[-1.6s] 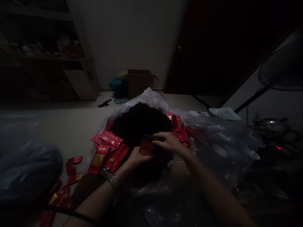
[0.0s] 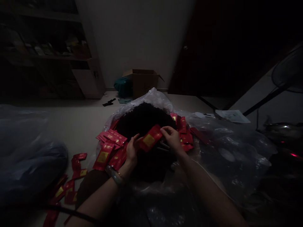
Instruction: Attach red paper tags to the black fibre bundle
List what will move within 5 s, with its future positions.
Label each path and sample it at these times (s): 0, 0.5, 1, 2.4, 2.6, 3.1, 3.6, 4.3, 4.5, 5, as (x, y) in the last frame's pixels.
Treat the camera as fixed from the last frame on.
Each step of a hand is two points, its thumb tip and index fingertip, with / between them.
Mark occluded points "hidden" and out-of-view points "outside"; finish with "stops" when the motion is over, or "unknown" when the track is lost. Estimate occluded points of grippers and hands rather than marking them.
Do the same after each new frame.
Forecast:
red packet with gold label: (151, 139) (76, 148) hidden hidden hidden hidden hidden hidden hidden hidden
red packet with gold label: (119, 158) (121, 155) (124, 148) (151, 142) (151, 143) (147, 146) (144, 143) (140, 146) stops
right hand: (159, 129)/(159, 130) (132, 139)/(130, 138) (135, 140)/(134, 141) (151, 143)/(149, 142) (150, 144)/(148, 141) (151, 143)/(146, 147) (159, 152)/(157, 149) (155, 174)/(147, 153) (149, 159)/(145, 143) (151, 159)/(146, 150)

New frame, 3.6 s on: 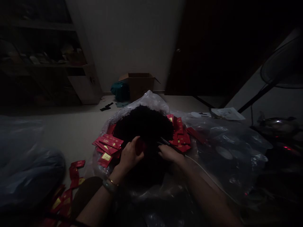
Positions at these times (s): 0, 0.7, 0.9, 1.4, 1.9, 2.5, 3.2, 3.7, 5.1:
left hand: (141, 151)/(140, 138) (130, 147)/(135, 146) (129, 146)/(134, 144) (130, 148)/(135, 146) (136, 148)/(139, 148) (135, 146)/(138, 146) (138, 146)/(140, 146) (139, 147)/(140, 148) (142, 149)/(142, 149)
right hand: (157, 155)/(155, 152) (154, 177)/(145, 156) (147, 163)/(143, 147) (150, 163)/(144, 153) (143, 136)/(144, 132) (141, 143)/(137, 136) (143, 139)/(139, 137) (143, 151)/(143, 149) (147, 149)/(144, 148)

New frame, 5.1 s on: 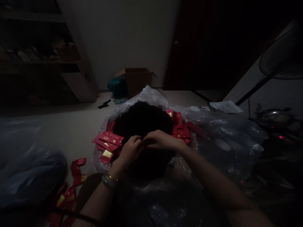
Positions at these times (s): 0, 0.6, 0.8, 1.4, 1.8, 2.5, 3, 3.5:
left hand: (143, 145)/(143, 145) (137, 147)/(140, 145) (135, 148)/(141, 146) (142, 146)/(146, 144) (139, 146)/(143, 145) (148, 153)/(146, 137) (150, 152)/(149, 150) (150, 157)/(149, 150)
right hand: (147, 145)/(144, 144) (155, 165)/(146, 157) (156, 163)/(149, 161) (152, 139)/(146, 134) (151, 144)/(146, 138) (151, 152)/(144, 149) (151, 147)/(147, 145) (149, 158)/(145, 155)

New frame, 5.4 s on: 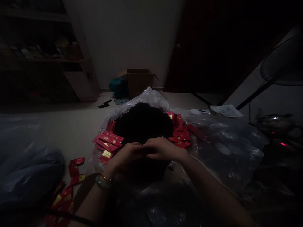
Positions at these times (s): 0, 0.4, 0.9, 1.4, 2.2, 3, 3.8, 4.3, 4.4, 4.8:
black handheld heat sealer: (174, 146) (174, 146) (174, 146) (174, 146) (174, 146) (174, 146) (168, 142) (157, 144) (156, 145) (154, 145)
left hand: (142, 155)/(144, 154) (141, 150)/(141, 150) (141, 144)/(140, 136) (144, 144)/(142, 143) (146, 144)/(147, 145) (155, 156)/(154, 154) (150, 146)/(149, 144) (156, 154)/(153, 154) (157, 155)/(155, 155) (155, 155)/(155, 151)
right hand: (149, 154)/(143, 148) (148, 150)/(144, 150) (146, 142)/(145, 132) (148, 143)/(148, 142) (149, 143)/(150, 144) (148, 148)/(147, 147) (166, 147)/(166, 140) (156, 151)/(151, 142) (154, 153)/(150, 145) (152, 149)/(149, 146)

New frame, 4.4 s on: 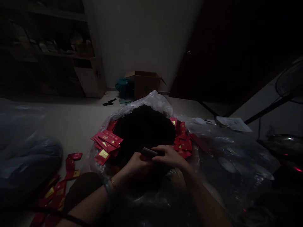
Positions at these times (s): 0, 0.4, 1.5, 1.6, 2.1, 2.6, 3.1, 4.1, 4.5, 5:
black handheld heat sealer: (155, 153) (153, 152) (153, 152) (153, 152) (153, 152) (153, 152) (152, 150) (161, 152) (169, 159) (169, 159)
red packet with gold label: (145, 164) (144, 164) (144, 163) (144, 163) (144, 164) (144, 165) (143, 165) (145, 163) (151, 152) (72, 178)
left hand: (155, 162)/(153, 161) (153, 162)/(153, 157) (153, 160)/(151, 156) (153, 160)/(151, 156) (154, 161)/(153, 157) (147, 151)/(147, 149) (149, 154)/(148, 146) (145, 146)/(145, 152) (138, 142)/(144, 145) unknown
right hand: (152, 159)/(149, 150) (150, 155)/(147, 151) (150, 155)/(147, 151) (150, 155)/(147, 151) (150, 156)/(147, 151) (150, 156)/(146, 151) (150, 155)/(147, 149) (153, 148)/(151, 144) (157, 141)/(157, 143) (118, 144)/(118, 135)

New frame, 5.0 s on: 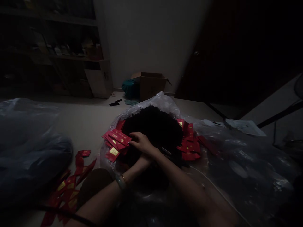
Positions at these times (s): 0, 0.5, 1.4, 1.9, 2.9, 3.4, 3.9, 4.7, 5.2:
red packet with gold label: (120, 137) (130, 130) (153, 150) (154, 150) (156, 153) (155, 154) (153, 151) (146, 147) (143, 145)
right hand: (127, 142)/(127, 134) (140, 134)/(137, 134) (157, 148)/(154, 140) (158, 148)/(159, 151) (154, 152)/(152, 155) (156, 147)/(151, 152) unknown

